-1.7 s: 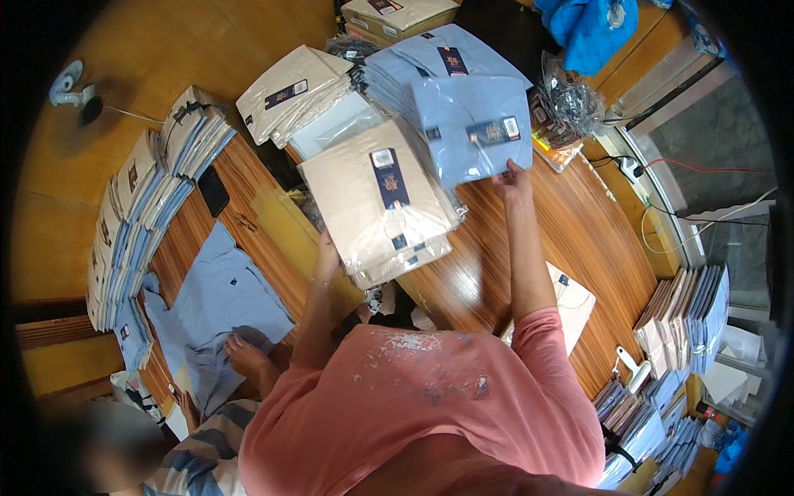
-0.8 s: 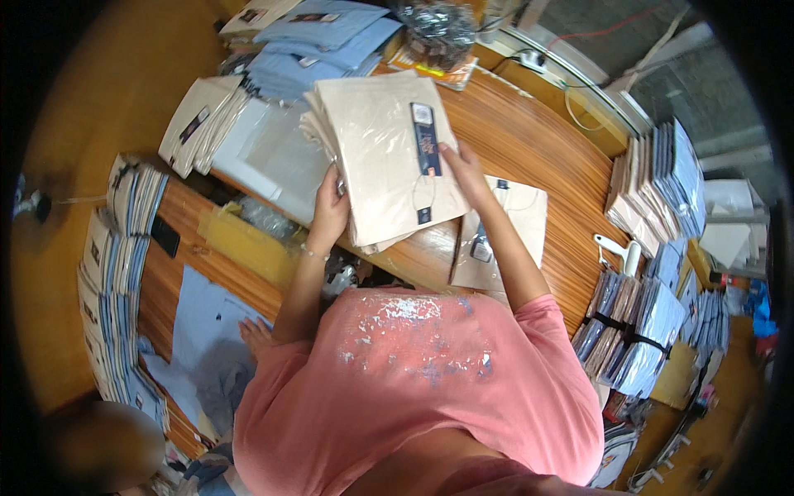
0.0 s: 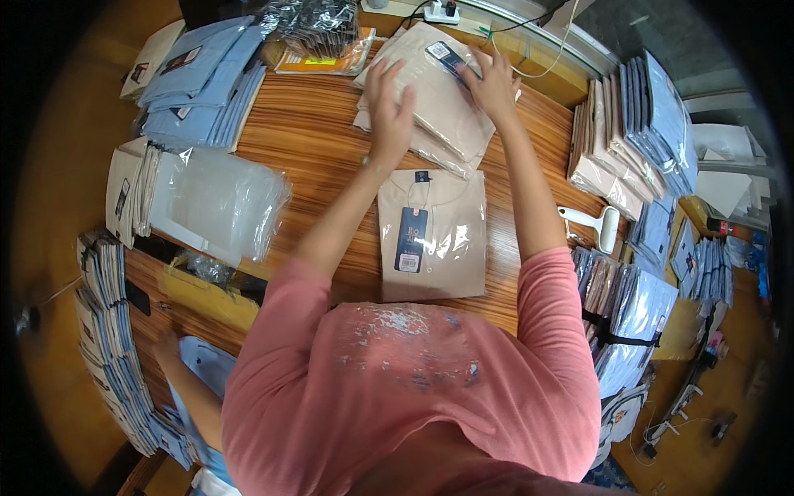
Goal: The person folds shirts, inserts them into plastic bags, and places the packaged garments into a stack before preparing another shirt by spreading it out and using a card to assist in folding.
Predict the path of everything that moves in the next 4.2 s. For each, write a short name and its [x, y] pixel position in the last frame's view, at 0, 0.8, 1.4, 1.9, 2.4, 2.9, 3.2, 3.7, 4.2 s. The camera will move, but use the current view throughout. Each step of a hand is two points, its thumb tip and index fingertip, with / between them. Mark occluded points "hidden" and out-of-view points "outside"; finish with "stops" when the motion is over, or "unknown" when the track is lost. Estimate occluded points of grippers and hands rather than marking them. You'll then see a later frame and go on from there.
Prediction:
left hand: [414, 87]/[405, 58] [435, 101]/[423, 66] [218, 261]/[219, 257] [281, 256]/[281, 250] [197, 367]/[188, 350] [246, 378]/[238, 368] [271, 290]/[270, 288] [283, 277]/[291, 283] [304, 290]/[301, 286]
right hand: [458, 68]/[472, 44] [439, 69]/[449, 50] [438, 249]/[450, 220] [345, 260]/[337, 243] [355, 260]/[349, 238] [358, 263]/[353, 241] [350, 262]/[343, 240] [343, 260]/[335, 238] [300, 292]/[301, 296]

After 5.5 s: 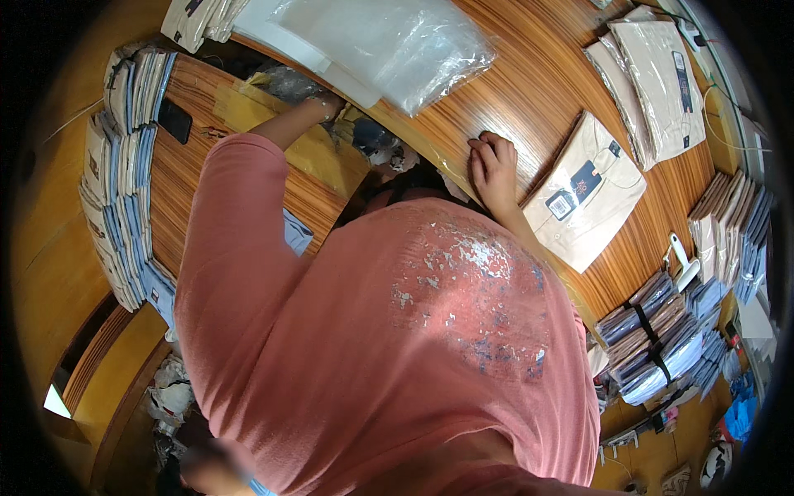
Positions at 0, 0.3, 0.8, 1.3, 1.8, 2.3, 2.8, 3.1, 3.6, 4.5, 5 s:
blue fabric strip: hidden hidden hidden [329, 101] [548, 156] [675, 201] [546, 102] [541, 113] [528, 121] [542, 131] [535, 138]
thread snips: [667, 258] [667, 258] [667, 258] [667, 258] [667, 258] [667, 258] [667, 258] [667, 258] [664, 248] [567, 230] [499, 182]
left hand: [327, 116]/[333, 113] [328, 117]/[333, 114] [328, 116]/[331, 113] [321, 106]/[311, 105] [541, 169]/[529, 158] [567, 78]/[557, 87] [495, 77]/[493, 73] [461, 85]/[458, 84] [460, 87]/[453, 84] [477, 94]/[468, 91] [476, 118]/[467, 115]
right hand: [477, 154]/[474, 143] [475, 157]/[474, 144] [475, 158]/[473, 146] [474, 155]/[473, 145] [525, 166]/[531, 131] [702, 288]/[705, 280] [635, 194]/[634, 191] [626, 202]/[624, 200] [650, 244]/[664, 240] [574, 198]/[569, 184] [502, 129]/[489, 136]

